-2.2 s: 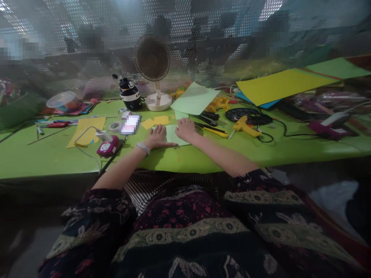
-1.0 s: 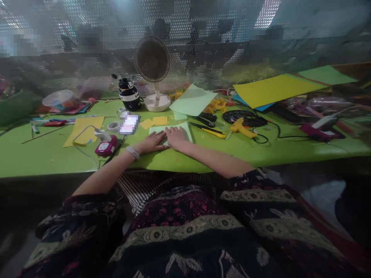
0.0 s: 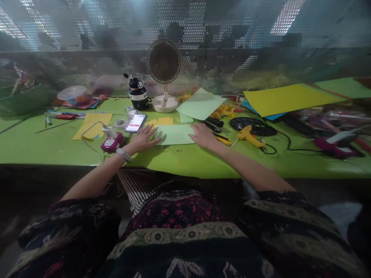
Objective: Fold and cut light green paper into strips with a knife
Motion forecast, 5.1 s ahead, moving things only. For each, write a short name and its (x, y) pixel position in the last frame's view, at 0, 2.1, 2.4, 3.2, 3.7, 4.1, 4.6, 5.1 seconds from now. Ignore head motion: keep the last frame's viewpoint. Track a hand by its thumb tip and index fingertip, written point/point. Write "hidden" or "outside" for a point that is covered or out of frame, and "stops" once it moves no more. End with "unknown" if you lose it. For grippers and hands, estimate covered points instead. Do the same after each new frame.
light green paper sheet: (175, 134) (175, 135) (175, 135) (169, 127) stops
yellow and black utility knife: (221, 139) hidden hidden (211, 131) (212, 135) (209, 136) stops
left hand: (160, 139)/(157, 129) (168, 148)/(156, 149) (158, 148)/(145, 150) (179, 146)/(176, 134) stops
right hand: (189, 133)/(188, 126) (192, 146)/(204, 144) (193, 147)/(204, 144) (215, 136)/(212, 132) (212, 139)/(214, 132) (216, 142)/(213, 137) stops

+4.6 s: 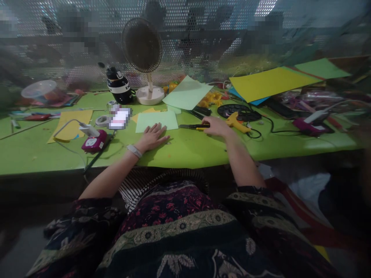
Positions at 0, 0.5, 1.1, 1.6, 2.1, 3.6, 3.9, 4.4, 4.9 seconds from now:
yellow and black utility knife: (197, 127) (197, 127) (196, 125) (196, 125) (195, 128) (186, 128) (190, 128) (184, 128) (188, 126)
left hand: (168, 137)/(165, 126) (168, 137)/(165, 126) (170, 137)/(167, 126) (163, 127)/(162, 119) (164, 127)/(163, 120) (165, 126)/(163, 117) (152, 126)/(155, 121) stops
right hand: (204, 131)/(201, 126) (204, 131)/(200, 126) (198, 129)/(192, 124) (198, 129)/(193, 124) (197, 131)/(192, 127) (188, 132)/(184, 128) (190, 131)/(186, 126) (185, 131)/(181, 128) (186, 129)/(183, 126)

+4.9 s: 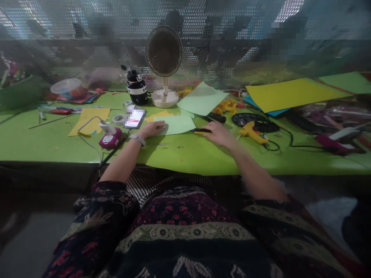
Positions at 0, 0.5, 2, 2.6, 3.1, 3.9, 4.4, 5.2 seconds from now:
light green paper sheet: (175, 125) (175, 123) (175, 124) (174, 125) (175, 124) (175, 125) (173, 121) (167, 128)
yellow and black utility knife: (201, 131) (196, 133) (179, 136) (176, 136) (172, 135) (207, 128) (223, 131) (223, 131)
left hand: (164, 128)/(167, 124) (164, 128)/(167, 124) (162, 127)/(164, 123) (158, 129)/(159, 126) (158, 129)/(160, 127) (161, 131)/(161, 126) (156, 119)/(156, 119) (159, 120)/(156, 119)
right hand: (199, 133)/(196, 130) (195, 137)/(192, 133) (185, 138)/(180, 134) (181, 139)/(177, 135) (177, 139)/(172, 135) (208, 130)/(204, 125) (193, 129)/(187, 129) (191, 120)/(192, 111)

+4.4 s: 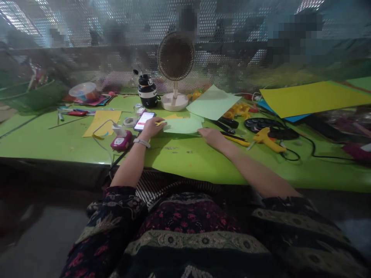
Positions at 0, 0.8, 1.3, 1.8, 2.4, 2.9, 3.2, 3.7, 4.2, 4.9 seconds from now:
light green paper sheet: (182, 126) (176, 133) (183, 134) (182, 128) (183, 119) (184, 125) (185, 123) stops
left hand: (166, 124)/(165, 123) (169, 125)/(166, 123) (171, 130)/(169, 129) (167, 137)/(170, 132) (166, 123)/(165, 119) (167, 126)/(167, 121) (169, 129)/(169, 124) (172, 129)/(172, 113) (173, 126)/(170, 122) (173, 125)/(167, 125)
right hand: (203, 134)/(196, 134) (202, 125)/(202, 117) (197, 135)/(199, 132) (199, 139)/(195, 135) (205, 128)/(204, 114) (200, 136)/(198, 129) (203, 127)/(202, 129) (204, 125)/(206, 131) (205, 125)/(209, 117) (203, 127)/(206, 124)

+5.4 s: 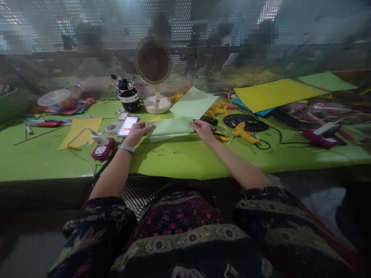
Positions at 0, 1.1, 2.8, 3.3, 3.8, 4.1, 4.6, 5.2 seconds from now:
left hand: (155, 127)/(148, 129) (156, 128)/(148, 129) (154, 138)/(150, 135) unknown
right hand: (186, 123)/(191, 128) (185, 125)/(190, 129) (187, 137)/(186, 131) (180, 134)/(180, 140) (176, 139)/(177, 138) (188, 135)/(190, 135) (192, 137)/(192, 137) (189, 139)/(191, 137)

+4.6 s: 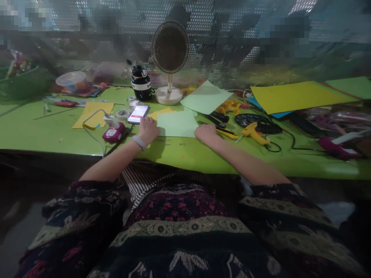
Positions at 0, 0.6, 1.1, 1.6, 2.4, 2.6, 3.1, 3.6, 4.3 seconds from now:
left hand: (160, 126)/(157, 123) (193, 148)/(184, 132) (169, 149)/(163, 132) (169, 150)/(168, 134) (172, 138)/(167, 134) (187, 137)/(178, 138) (177, 140)/(167, 139) (157, 140)/(144, 139) (185, 135)/(184, 122)
right hand: (200, 131)/(200, 132) (197, 133)/(199, 132) (195, 125)/(196, 128) (166, 138)/(174, 138) (192, 136)/(200, 137) (189, 138)/(198, 138) (189, 138)/(197, 139) (190, 138)/(198, 138) (217, 131)/(217, 129)

